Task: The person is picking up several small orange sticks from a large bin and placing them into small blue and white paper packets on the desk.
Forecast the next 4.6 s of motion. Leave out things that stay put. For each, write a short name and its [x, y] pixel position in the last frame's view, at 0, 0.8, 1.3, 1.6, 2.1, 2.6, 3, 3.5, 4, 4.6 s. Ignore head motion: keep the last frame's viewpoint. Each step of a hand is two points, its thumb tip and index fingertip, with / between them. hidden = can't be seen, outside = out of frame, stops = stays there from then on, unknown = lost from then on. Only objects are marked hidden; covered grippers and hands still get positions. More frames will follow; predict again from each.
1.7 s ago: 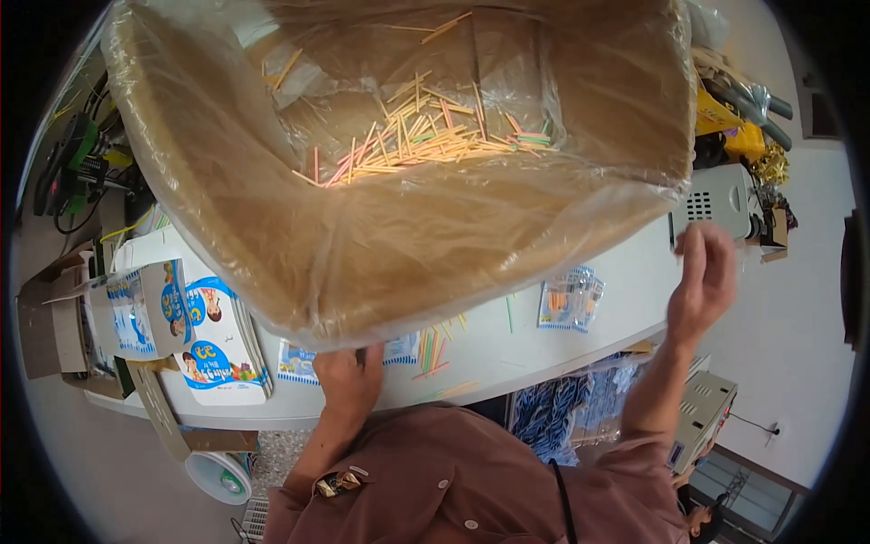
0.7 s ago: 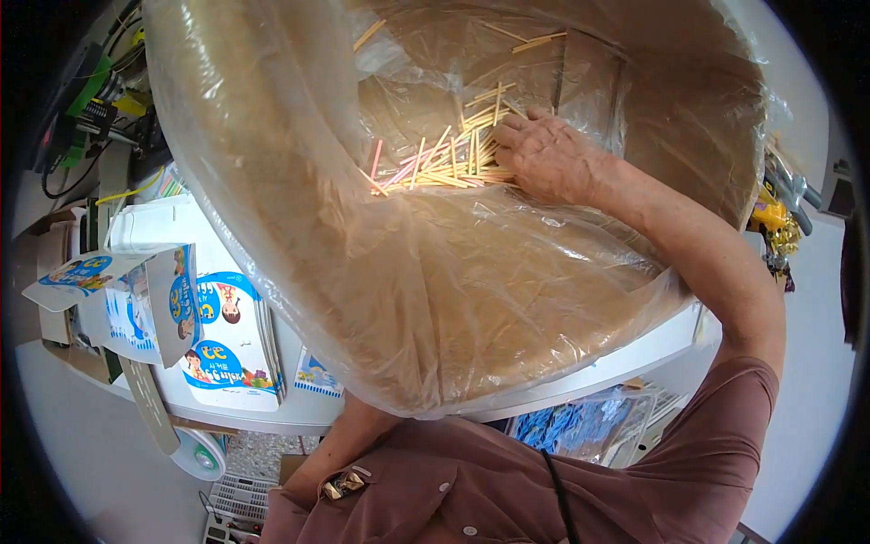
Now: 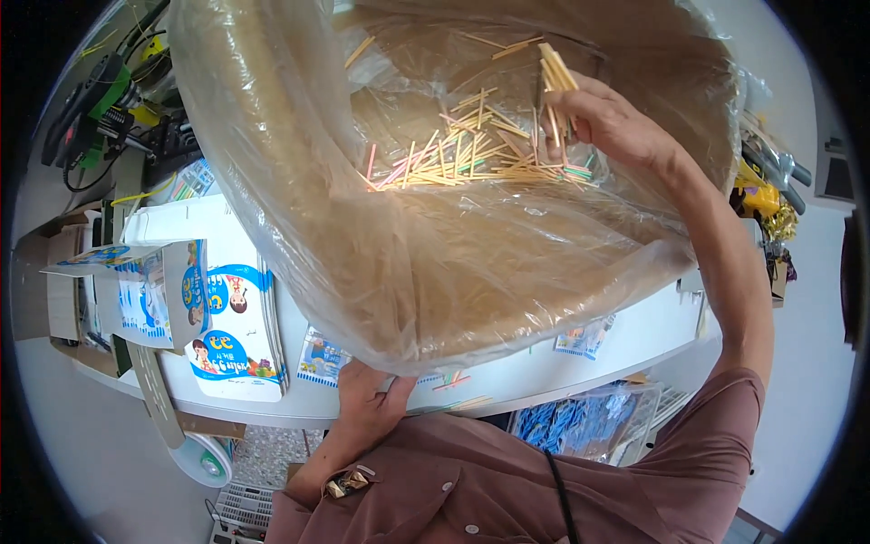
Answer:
blue and white packet: [401, 379] [475, 375] [463, 338] [412, 337] [418, 336] [427, 341] [428, 341] [438, 348] [455, 379] [466, 390]
bunch of orange sticks: [556, 84] [469, 433] [507, 359] [526, 315] [515, 315] [516, 323] [520, 319] [529, 318] [544, 334] [532, 366]
left hand: [409, 372]/[411, 352] [477, 378]/[480, 372] [473, 354]/[477, 345] [413, 343]/[421, 329] [424, 342]/[434, 330] [433, 347]/[442, 335] [432, 347]/[441, 334] [446, 353]/[451, 354] [462, 377]/[452, 387] [472, 389]/[473, 389]
right hand: [550, 99]/[547, 107] [468, 392]/[439, 422] [477, 376]/[469, 382] [519, 312]/[516, 307] [536, 294]/[524, 296] [508, 309]/[510, 305] [509, 304]/[510, 303] [516, 307]/[516, 301] [569, 316]/[560, 304] [555, 345]/[545, 338]

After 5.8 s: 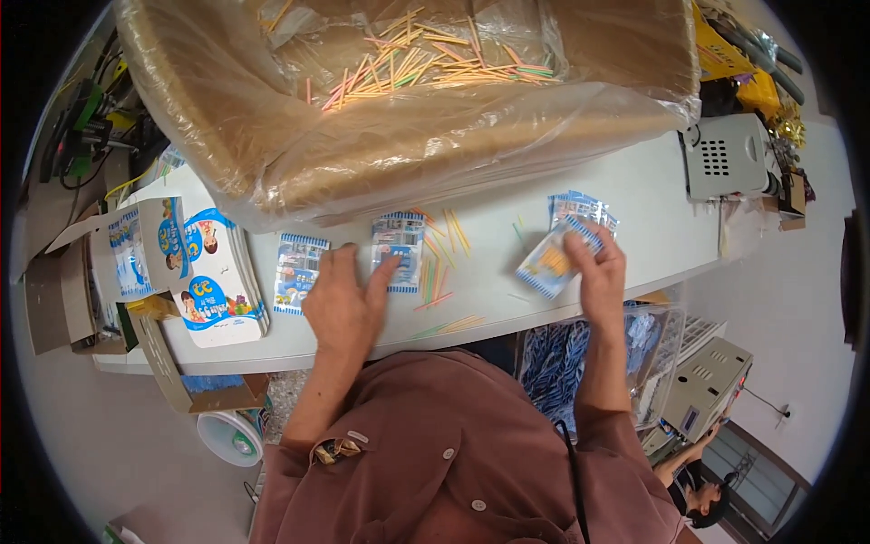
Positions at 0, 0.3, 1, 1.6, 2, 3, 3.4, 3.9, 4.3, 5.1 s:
blue and white packet: [557, 258] [565, 232] stops
blue and white packet: [397, 250] [397, 250] [377, 266] hidden hidden [259, 306] [497, 307] [393, 243] [416, 267] [447, 296]
bunch of orange sticks: hidden hidden hidden hidden hidden [599, 18] [462, 366] [522, 254] [501, 243] [525, 247]
left hand: [392, 267]/[360, 255] [387, 259]/[364, 254] [375, 284]/[372, 280] [392, 320]/[385, 283] [393, 325]/[389, 285] [365, 325]/[361, 308] [469, 296]/[463, 292] [384, 253]/[387, 260] [405, 268]/[411, 255] [436, 293]/[436, 304]
right hand: [565, 239]/[561, 228] [560, 218]/[571, 202] [566, 63]/[555, 50] [485, 89]/[489, 81] [490, 94]/[486, 84] [595, 56]/[578, 81] [458, 339]/[443, 359] [488, 255]/[481, 256] [482, 240]/[478, 233] [547, 227]/[528, 225]

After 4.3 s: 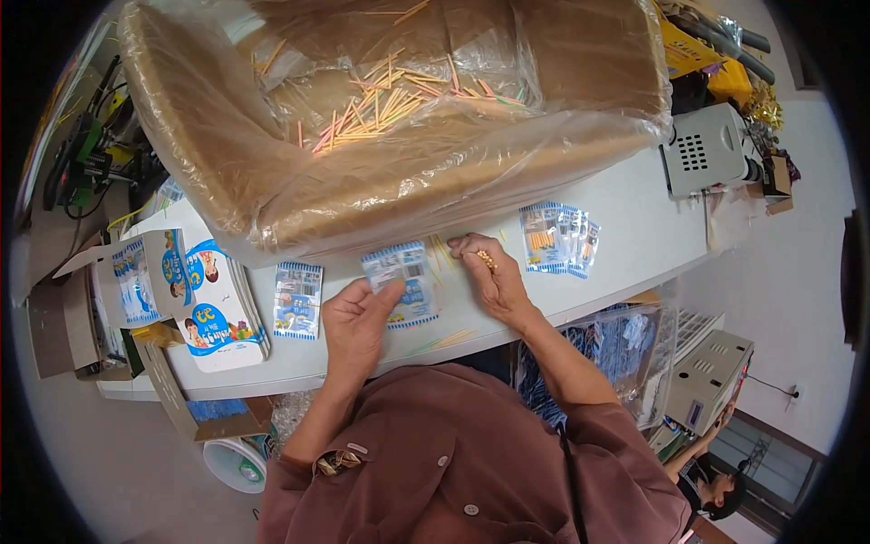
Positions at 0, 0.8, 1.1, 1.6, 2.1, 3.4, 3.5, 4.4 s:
blue and white packet: [402, 284] [435, 311] [449, 321] [449, 314] [496, 278] [527, 240] stops
blue and white packet: [388, 280] [388, 280] [388, 280] [388, 280] [388, 280] [417, 329] [420, 317] [430, 321]
bunch of orange sticks: [485, 258] [505, 259] [495, 267] [460, 292] [490, 283] hidden hidden hidden
left hand: [395, 287]/[400, 276] [427, 309]/[427, 320] [441, 318]/[440, 329] [444, 315]/[447, 312] [429, 304]/[411, 291] [362, 304]/[365, 297] [361, 301]/[361, 292] [373, 309]/[368, 312]
right hand: [467, 257]/[463, 251] [524, 239]/[506, 239] [516, 247]/[493, 246] [469, 265]/[446, 264] [496, 275]/[489, 270] [433, 59]/[416, 44] [425, 64]/[408, 49] [423, 12]/[413, 2]

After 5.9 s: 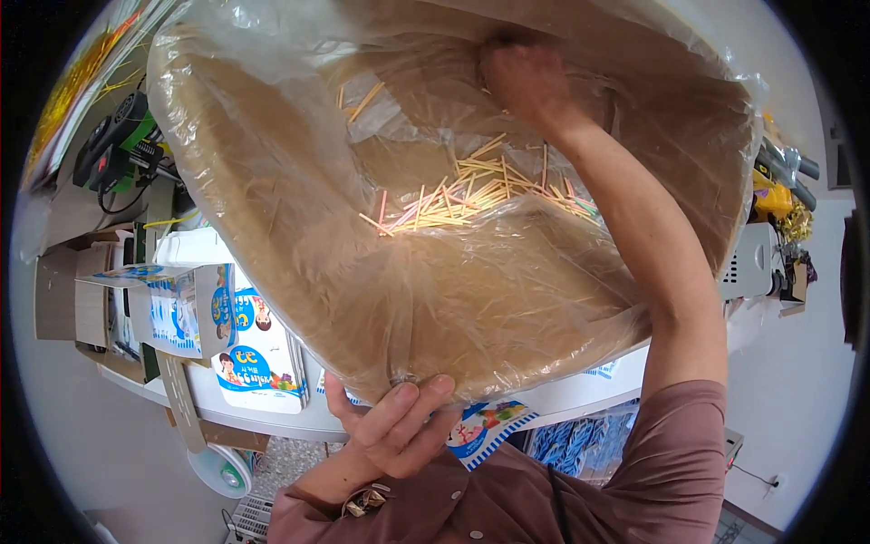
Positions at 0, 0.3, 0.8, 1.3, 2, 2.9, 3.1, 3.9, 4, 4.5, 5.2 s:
plastic-lined cardboard box: [455, 204] [450, 204] [460, 206] [465, 204] [469, 191] [481, 202] stops
blue and white packet: [487, 430] [482, 429] [490, 429] [486, 429] [489, 411] [527, 428] [495, 402] [449, 380] [452, 381] [474, 417] [481, 409]
bunch of orange sticks: hidden hidden hidden hidden [521, 86] [517, 476] [474, 449] [528, 351] [530, 350] [544, 380] [516, 387]
left hand: [443, 422]/[445, 416] [446, 421]/[446, 415] [447, 418]/[446, 416] [447, 415]/[444, 415] [437, 403]/[443, 393] [504, 426]/[512, 413] [487, 397]/[489, 392] [448, 375]/[454, 371] [449, 376]/[455, 374] [468, 407]/[472, 408] [478, 409]/[479, 409]
right hand: [483, 66]/[507, 67] [481, 85]/[494, 80] [441, 220]/[437, 199] [445, 214]/[446, 198] [513, 94]/[511, 104] [505, 454]/[488, 471] [469, 414]/[453, 435] [516, 346]/[515, 338] [519, 344]/[517, 337] [573, 366]/[563, 355] [523, 377]/[510, 378]

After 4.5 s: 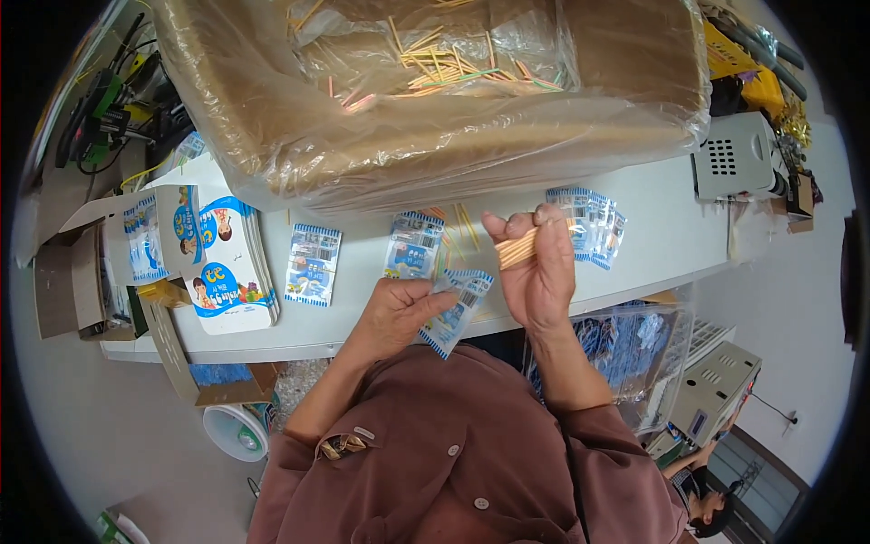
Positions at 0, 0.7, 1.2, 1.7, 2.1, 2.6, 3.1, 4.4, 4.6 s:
blue and white packet: [455, 310] [462, 301] [464, 280] [571, 223] [558, 215] stops
blue and white packet: [413, 246] [413, 246] [413, 246] [413, 246] [418, 258] hidden hidden [307, 290] [456, 288]
bunch of orange sticks: [521, 248] [492, 263] hidden hidden hidden hidden hidden hidden hidden
bunch of orange sticks: hidden hidden hidden hidden hidden hidden hidden [586, 119] [564, 160]
left hand: [446, 299]/[453, 302] [458, 301]/[461, 302] [462, 275]/[469, 267] [404, 260]/[377, 243] [406, 262]/[394, 264] [407, 297]/[399, 265] [403, 274]/[385, 233] [347, 300]/[357, 292] [427, 293]/[435, 287]
right hand: [552, 228]/[538, 216] [498, 250]/[483, 253] [479, 281]/[473, 253] [580, 210]/[591, 210] [706, 144]/[705, 142] [458, 80]/[431, 48] [463, 86]/[457, 58] [583, 149]/[570, 186] [460, 322]/[457, 350]

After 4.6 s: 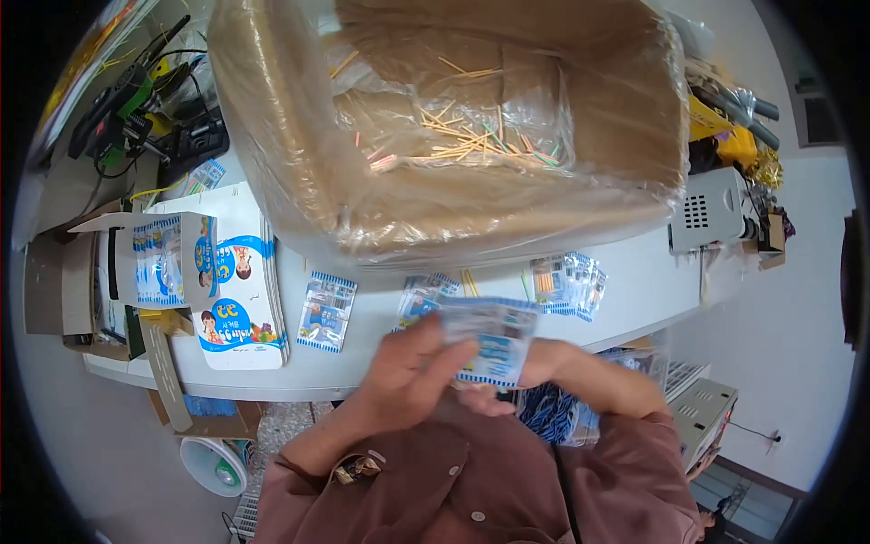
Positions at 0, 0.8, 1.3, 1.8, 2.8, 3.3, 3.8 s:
blue and white packet: [487, 340] [417, 302] [447, 327] [464, 349] [503, 320] [552, 282] [558, 277]
bunch of orange sticks: [562, 233] [511, 290] [525, 295] [512, 305] [507, 316] hidden hidden
left hand: [448, 344]/[452, 338] [406, 312]/[412, 303] [435, 330]/[439, 324] [451, 351]/[455, 351] [468, 350]/[457, 331] [417, 316]/[393, 297] [400, 342]/[374, 320]
right hand: [471, 369]/[466, 393] [496, 282]/[494, 280] [552, 271]/[534, 278] [542, 280]/[515, 286] [503, 317]/[496, 309] [556, 271]/[574, 258] [621, 158]/[619, 143]

